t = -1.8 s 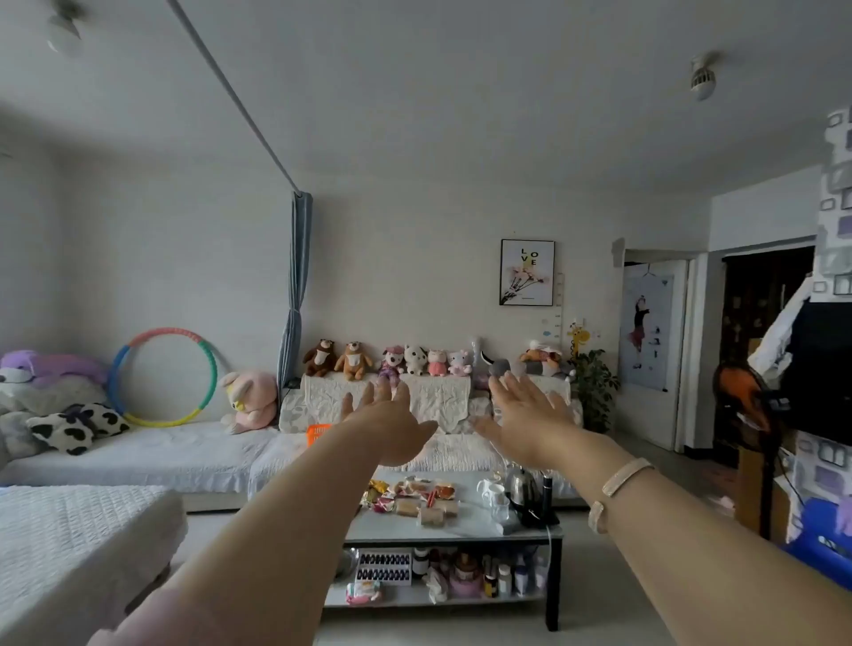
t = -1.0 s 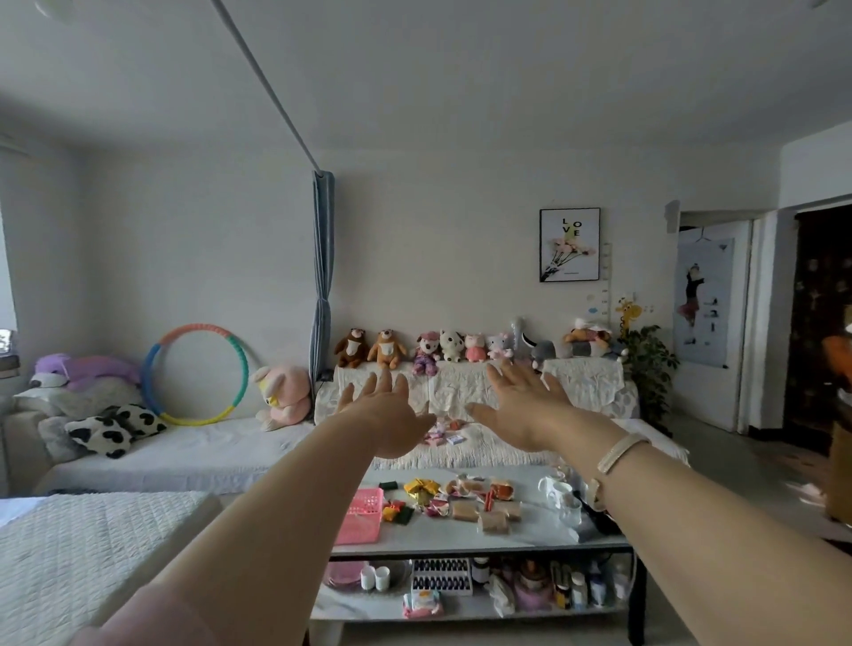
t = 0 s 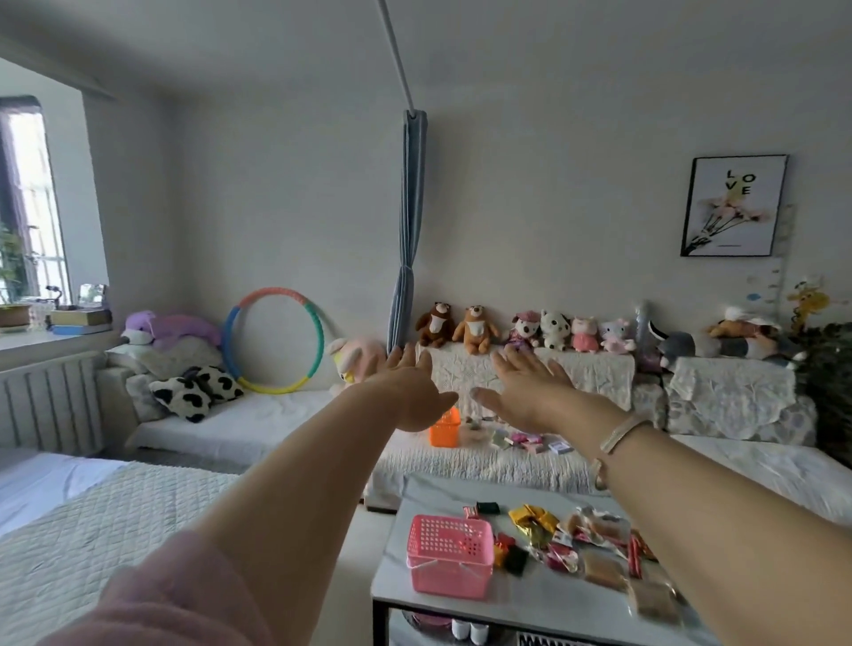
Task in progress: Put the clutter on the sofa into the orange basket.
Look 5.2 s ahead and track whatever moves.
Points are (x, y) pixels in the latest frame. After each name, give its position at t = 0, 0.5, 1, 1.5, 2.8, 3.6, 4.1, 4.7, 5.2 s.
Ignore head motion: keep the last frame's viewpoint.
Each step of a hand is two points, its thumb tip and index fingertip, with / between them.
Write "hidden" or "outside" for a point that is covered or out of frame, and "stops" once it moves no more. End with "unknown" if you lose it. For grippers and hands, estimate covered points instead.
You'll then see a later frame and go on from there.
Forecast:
orange plastic basket: (445, 428) (445, 428) (445, 428) (445, 428) (445, 428) (445, 428) (442, 426) (468, 405) (497, 407)
left hand: (455, 387)/(425, 340) (343, 354)/(336, 325) (336, 325)/(346, 305) (340, 312)/(358, 300) (427, 371)/(430, 362) (438, 413)/(442, 404) (438, 409)/(437, 410) (459, 391)/(458, 391) (481, 395)/(482, 395)
right hand: (471, 385)/(494, 345) (363, 352)/(390, 328) (342, 332)/(360, 315) (352, 319)/(359, 304) (430, 370)/(443, 363) (439, 420)/(456, 418) (449, 423)/(463, 416) (480, 407)/(490, 395) (513, 406)/(520, 392)

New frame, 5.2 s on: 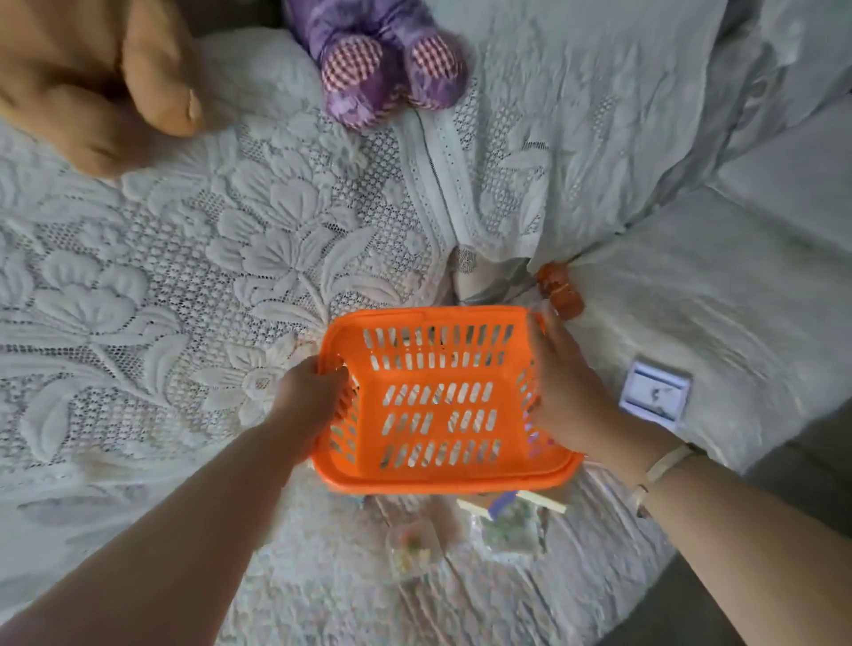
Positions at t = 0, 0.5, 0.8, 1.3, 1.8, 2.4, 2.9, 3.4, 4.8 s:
orange plastic basket: (442, 402) (471, 389) (472, 377) (440, 383) (422, 399) (450, 364) (488, 337) (472, 334) (465, 343)
small clear round jar: hidden hidden hidden hidden (543, 320) (516, 345) (547, 339) (530, 336) (531, 344)
orange nesting doll: (560, 290) (560, 290) (560, 290) (560, 290) (560, 290) (560, 290) (560, 290) (555, 286) (528, 236)
left hand: (338, 382)/(344, 384) (374, 365)/(383, 378) (384, 365)/(394, 374) (364, 370)/(371, 382) (349, 384)/(352, 401) (377, 352)/(385, 365) (413, 323)/(423, 334) (405, 317)/(412, 325) (385, 324)/(395, 335)
right hand: (538, 393)/(535, 305) (566, 362)/(553, 288) (546, 323)/(534, 280) (523, 348)/(511, 305) (560, 334)/(533, 306) (541, 344)/(492, 320) (554, 328)/(520, 326) (549, 297)/(539, 270) (522, 247)/(540, 197)

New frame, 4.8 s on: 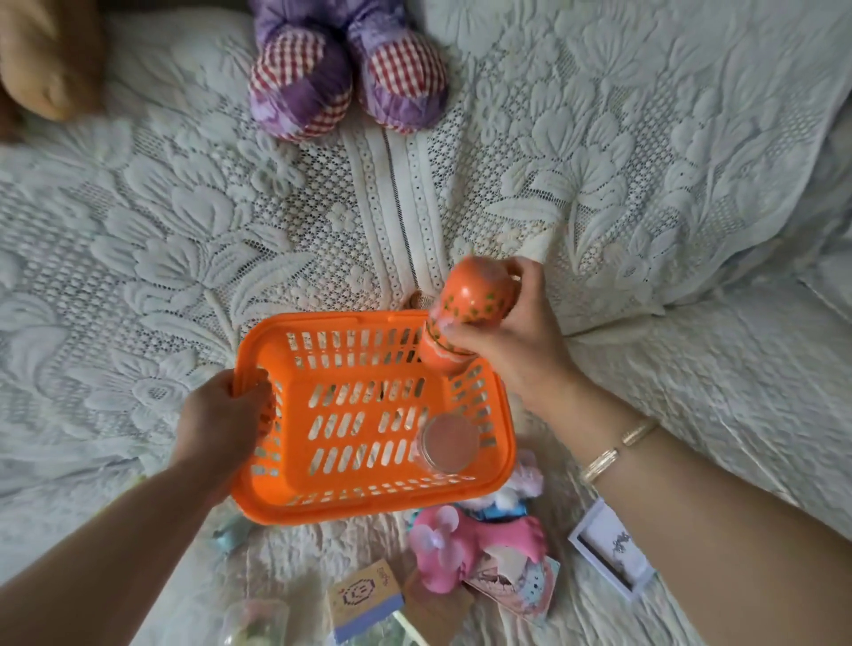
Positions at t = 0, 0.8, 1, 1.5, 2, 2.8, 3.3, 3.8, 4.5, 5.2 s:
orange plastic basket: (371, 417) (387, 440) (417, 436) (432, 437) (417, 450) (367, 456) (318, 479) (271, 478) (241, 483) (247, 499)
small clear round jar: (447, 444) (455, 483) (492, 470) (506, 471) (491, 485) hidden hidden (352, 496) (320, 498) (329, 517)
orange nesting doll: (465, 313) (445, 415) (483, 412) (499, 415) (483, 428) (442, 421) (397, 440) (341, 439) (308, 444) (318, 460)
lilac square frame box: (615, 546) (615, 546) (615, 546) (615, 546) (625, 487) (332, 452) (284, 482) (254, 485) (228, 481) (228, 505)
small tan plush bear: hidden hidden hidden hidden hidden hidden hidden hidden (392, 393) (418, 349)
left hand: (268, 374)/(273, 392) (299, 394)/(300, 411) (329, 394)/(328, 408) (341, 391)/(347, 403) (323, 405)/(326, 421) (253, 412)/(259, 428) (200, 442)/(206, 462) (152, 460)/(159, 473) (132, 459)/(136, 476) (131, 483)/(136, 495)
right hand: (435, 330)/(487, 269) (453, 430)/(461, 372) (530, 404)/(519, 333) (573, 544)/(604, 467) (607, 545)/(627, 461) (373, 462)/(336, 396) (331, 463)/(324, 435) (439, 361)/(423, 318) (398, 397)/(399, 363) (456, 381)/(454, 341)

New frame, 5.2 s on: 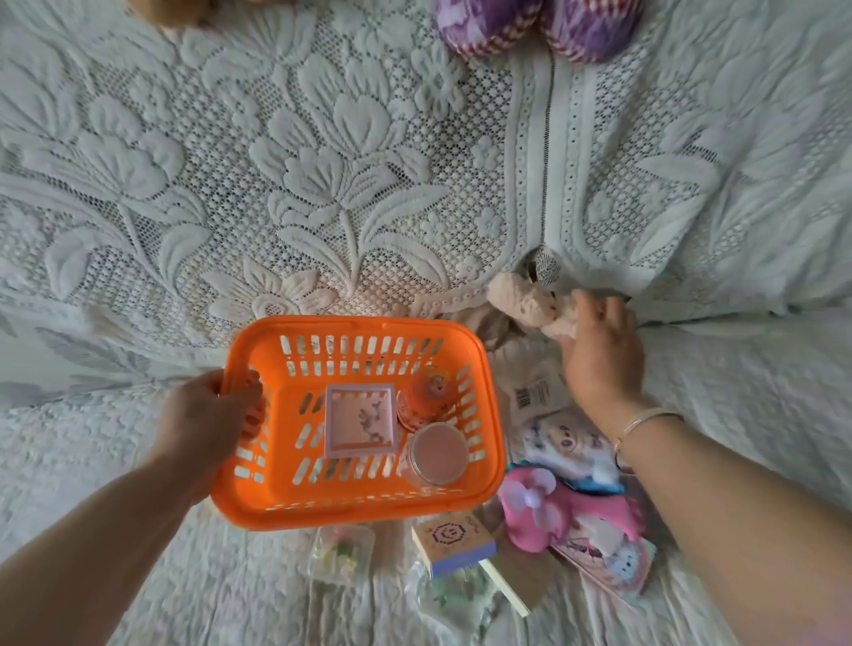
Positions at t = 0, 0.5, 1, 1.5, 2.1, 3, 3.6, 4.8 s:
orange plastic basket: (358, 422) (398, 415) (400, 407) (404, 428) (385, 441) (398, 433) (400, 435) (384, 434)
small clear round jar: (435, 454) (449, 457) (464, 460) (480, 463) (464, 470) hidden hidden (463, 457)
orange nesting doll: (427, 398) (447, 385) (469, 370) (466, 405) (452, 411) (469, 401) hidden (446, 404)
lilac square frame box: (359, 420) (368, 397) (374, 401) (395, 421) (389, 432) (379, 419) (372, 409) (378, 409)
small tan plush bear: (535, 305) (345, 438) (368, 457) (385, 472) (376, 483) (361, 487) (377, 492) (377, 484)
white and lilac cartoon plush toy: (568, 446) (568, 446) (568, 446) (568, 446) (569, 448) (338, 449) (357, 455) (360, 452)
pink handheld fan: (559, 512) (559, 512) (559, 512) (559, 512) (559, 512) (559, 512) (559, 512) (535, 505)
left hand: (259, 386)/(263, 398) (293, 381)/(299, 391) (285, 377)/(295, 392) (298, 391)/(305, 404) (290, 404)/(295, 420) (285, 400)/(292, 412) (293, 401)/(298, 413) (280, 407)/(283, 419)
right hand: (573, 344)/(577, 301) (395, 429)/(367, 377) (393, 423)/(371, 392) (588, 361)/(601, 303) (584, 460)/(572, 417) (391, 439)/(353, 398) (387, 428)/(365, 360) (586, 557)/(586, 522)

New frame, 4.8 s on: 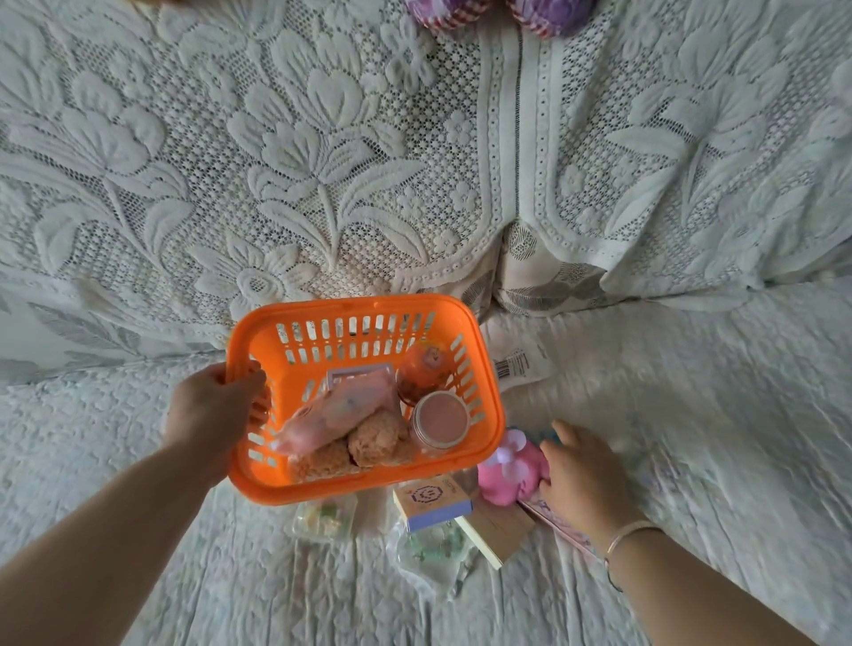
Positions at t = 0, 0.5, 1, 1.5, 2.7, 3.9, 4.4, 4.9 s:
orange plastic basket: (363, 400) (351, 387) (363, 393) (403, 408) (398, 410) (413, 413) (385, 428) (372, 433)
small clear round jar: (439, 421) (429, 405) (438, 418) (463, 456) (469, 441) (478, 463) (463, 461) (450, 461)
orange nesting doll: (423, 372) (413, 355) (423, 364) hidden (458, 387) hidden (449, 402) (436, 402)
small tan plush bear: (357, 446) (346, 435) (351, 443) (381, 461) (383, 459) (396, 465) (369, 481) (358, 485)
white and lilac cartoon plush toy: (337, 412) (326, 402) (326, 407) (353, 425) (367, 420) (371, 431) (348, 444) (337, 450)
pink handheld fan: (513, 470) (522, 406) (492, 247) (338, 387) (366, 384) (349, 396) (334, 412) (317, 424)
small blue case: (559, 445) (559, 445) (559, 445) hidden (550, 451) (376, 367) (355, 381) (339, 387)
pink butterfly card box: (562, 523) (562, 523) (562, 523) (562, 523) (562, 523) (562, 523) (562, 523) (548, 492)
left hand: (262, 373)/(265, 384) (249, 363)/(254, 376) (256, 363)/(261, 375) (295, 375)/(300, 381) (297, 375)/(303, 386) (303, 377)/(312, 388) (277, 393)/(284, 405) (260, 402)/(264, 417)
right hand: (560, 517)/(559, 484) (570, 439)/(555, 399) (507, 300)/(498, 264) (393, 360)/(384, 367) (571, 456)/(538, 421) (405, 346)/(375, 308) (560, 440)/(575, 380) (582, 575)/(562, 481)

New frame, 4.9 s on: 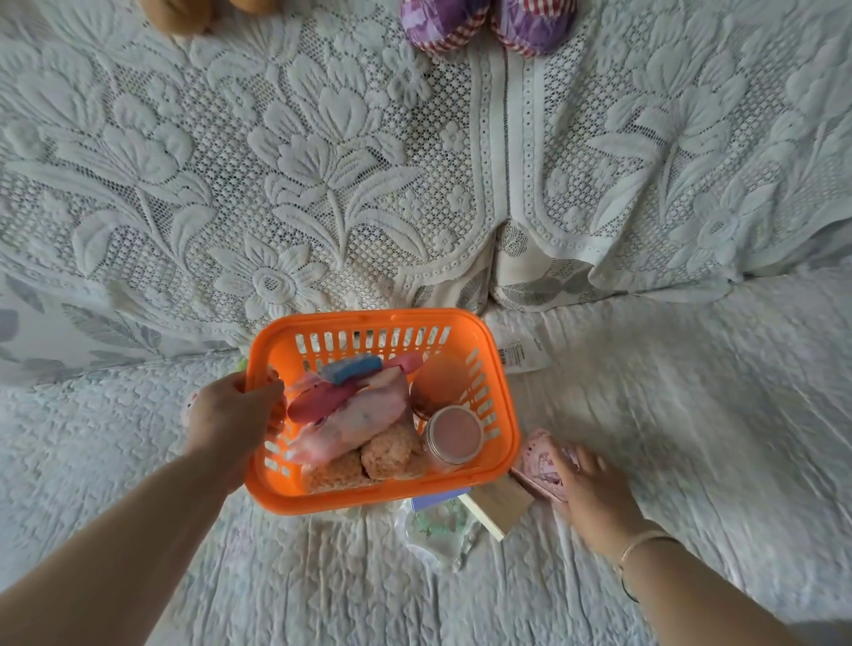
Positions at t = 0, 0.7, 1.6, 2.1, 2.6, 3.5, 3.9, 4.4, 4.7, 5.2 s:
orange plastic basket: (381, 412) (389, 372) (375, 352) (370, 362) (372, 358) (377, 376) (338, 368) (312, 369) (295, 361) (287, 365)
small clear round jar: (453, 436) (458, 388) hidden hidden hidden hidden hidden hidden hidden hidden
orange nesting doll: (438, 382) (438, 342) hidden hidden hidden hidden hidden hidden hidden hidden
small tan plush bear: (369, 458) (379, 417) (371, 388) (368, 399) (364, 393) (343, 415) (321, 405) (298, 408) (284, 399) (279, 408)
white and lilac cartoon plush toy: (350, 421) (358, 385) (353, 362) (350, 374) (349, 364) (322, 389) (308, 374) (287, 377) (272, 373) (264, 382)
pink handheld fan: (333, 396) (339, 362) (331, 343) (328, 357) (330, 343) (318, 355) (291, 350) (270, 352) (257, 348) (246, 354)
small blue case: (350, 369) (355, 336) (345, 319) (340, 333) (348, 323) (338, 340) (321, 331) (298, 333) (282, 327) (273, 333)
pink butterfly card box: (545, 466) (487, 262) (436, 327) (431, 337) (435, 340) (437, 349) (395, 354) (370, 363) (351, 355) (325, 341)
flat clear packet with barcode: (522, 353) (522, 353) (522, 353) (522, 353) (501, 285) (374, 309) (314, 321) (290, 320) (272, 313) (266, 320)
cream and blue smiley box: (438, 499) (438, 499) (438, 499) (438, 499) (438, 499) (438, 499) (438, 499) (438, 499) (452, 474) (354, 352)
left hand: (279, 383)/(283, 396) (289, 352)/(297, 364) (289, 335)/(292, 340) (285, 350)/(286, 358) (292, 333)/(295, 339) (292, 339)/(295, 347) (260, 335)/(263, 341) (237, 338)/(240, 345) (222, 334)/(224, 343) (215, 337)/(218, 349)
right hand: (579, 549)/(559, 463) (483, 294)/(506, 233) (530, 320)/(530, 279) (500, 364)/(485, 334) (516, 297)/(501, 255) (346, 325)/(339, 316) (471, 312)/(480, 274) (402, 481)/(447, 435) (415, 512)/(459, 475) (307, 365)/(362, 335)

